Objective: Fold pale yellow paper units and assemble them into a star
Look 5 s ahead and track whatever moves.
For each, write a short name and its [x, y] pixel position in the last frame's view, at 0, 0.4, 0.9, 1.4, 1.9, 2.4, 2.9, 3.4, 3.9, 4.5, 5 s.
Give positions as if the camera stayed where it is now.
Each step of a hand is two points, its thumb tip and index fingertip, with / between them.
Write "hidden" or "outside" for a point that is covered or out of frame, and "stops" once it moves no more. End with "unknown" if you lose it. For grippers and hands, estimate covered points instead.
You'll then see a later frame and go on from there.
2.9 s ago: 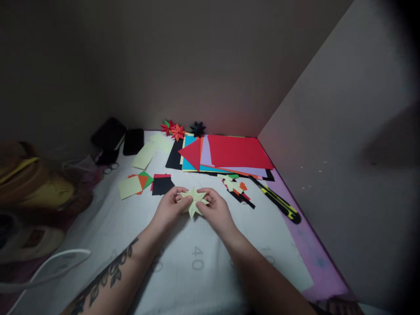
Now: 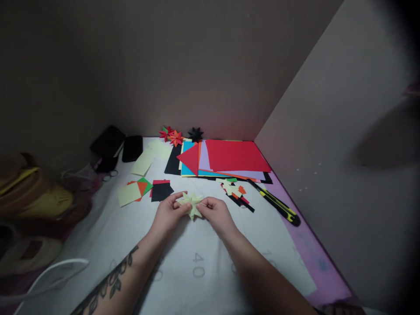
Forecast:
left hand: [192, 203]/[187, 193] [192, 204]/[186, 194] [193, 205]/[188, 197] [193, 203]/[186, 194] [192, 204]/[183, 197] [192, 204]/[185, 196] [189, 203]/[183, 195] [190, 200]/[183, 198] [192, 206]/[187, 200] [190, 206]/[187, 200] [190, 207]/[190, 203]
right hand: [197, 205]/[201, 212] [196, 205]/[201, 212] [196, 207]/[200, 214] [195, 204]/[199, 211] [195, 203]/[201, 211] [195, 203]/[198, 209] [193, 204]/[196, 210] [198, 204]/[199, 200] [202, 205]/[199, 204] [198, 209]/[197, 209] [199, 204]/[196, 208]

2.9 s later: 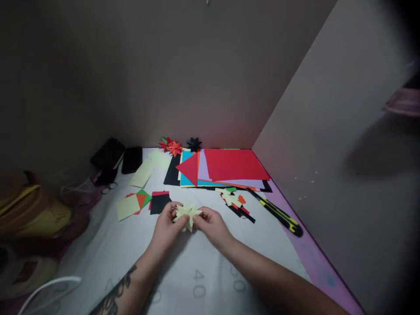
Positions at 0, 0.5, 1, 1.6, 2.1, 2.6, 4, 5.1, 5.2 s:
left hand: [189, 215]/[182, 207] [189, 212]/[183, 209] [192, 218]/[187, 211] [190, 218]/[187, 211] [190, 219]/[190, 215] [189, 220]/[190, 216] [195, 222]/[192, 214] [191, 215]/[184, 203] [193, 216]/[188, 207]
right hand: [193, 216]/[196, 221] [198, 215]/[199, 212] [202, 217]/[199, 216] [198, 222]/[198, 221] [199, 216]/[196, 221] [198, 216]/[198, 220] [203, 217]/[199, 220] [199, 219]/[202, 206] [200, 216]/[204, 206]

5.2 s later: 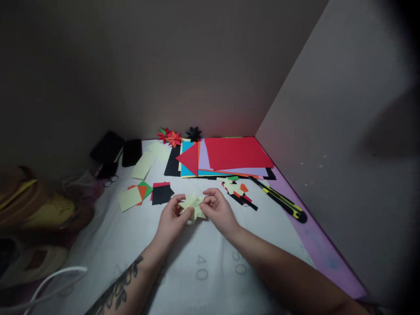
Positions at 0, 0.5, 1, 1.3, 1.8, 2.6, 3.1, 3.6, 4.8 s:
right hand: [200, 206]/[204, 196] [202, 204]/[205, 196] [203, 208]/[201, 210] [201, 210]/[198, 209] [201, 209]/[197, 212] [200, 210]/[200, 211] stops

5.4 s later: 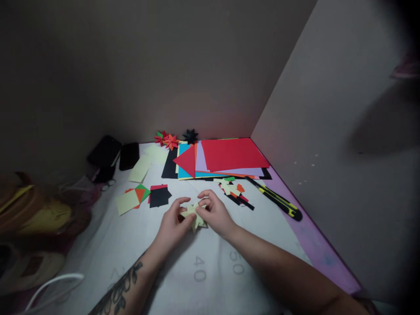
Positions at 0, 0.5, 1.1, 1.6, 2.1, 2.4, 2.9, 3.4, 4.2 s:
left hand: [194, 213]/[190, 201] [195, 213]/[189, 205] [192, 212]/[194, 211] [191, 212]/[193, 210] [190, 212]/[192, 210] [189, 212]/[191, 209] [188, 214]/[193, 212] [194, 214]/[190, 208] [193, 213]/[190, 207]
right hand: [197, 209]/[199, 198] [198, 206]/[203, 193] [200, 209]/[197, 210] [199, 209]/[195, 210] [198, 210]/[194, 212] [197, 212]/[192, 213] [200, 209]/[196, 213] [204, 204]/[196, 206] [202, 207]/[198, 207]

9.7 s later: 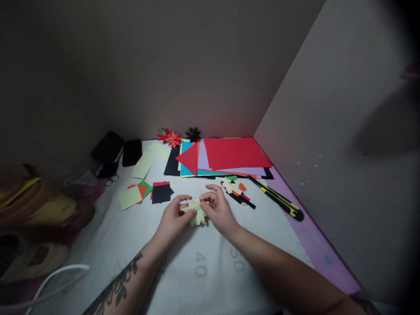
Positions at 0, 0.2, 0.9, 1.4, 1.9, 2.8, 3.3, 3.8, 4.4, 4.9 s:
left hand: [198, 209]/[192, 199] [195, 206]/[190, 202] [195, 209]/[195, 211] [194, 209]/[196, 211] [192, 210]/[196, 208] [194, 209]/[194, 212] [197, 211]/[197, 215] [200, 213]/[195, 218] [194, 206]/[188, 210] [196, 211]/[192, 213]
right hand: [202, 204]/[206, 190] [200, 205]/[205, 190] [201, 208]/[200, 209] [202, 206]/[197, 208] [202, 204]/[200, 209] [201, 206]/[197, 208] [202, 206]/[200, 210] [200, 205]/[205, 194] [201, 204]/[205, 192] [203, 207]/[198, 208]

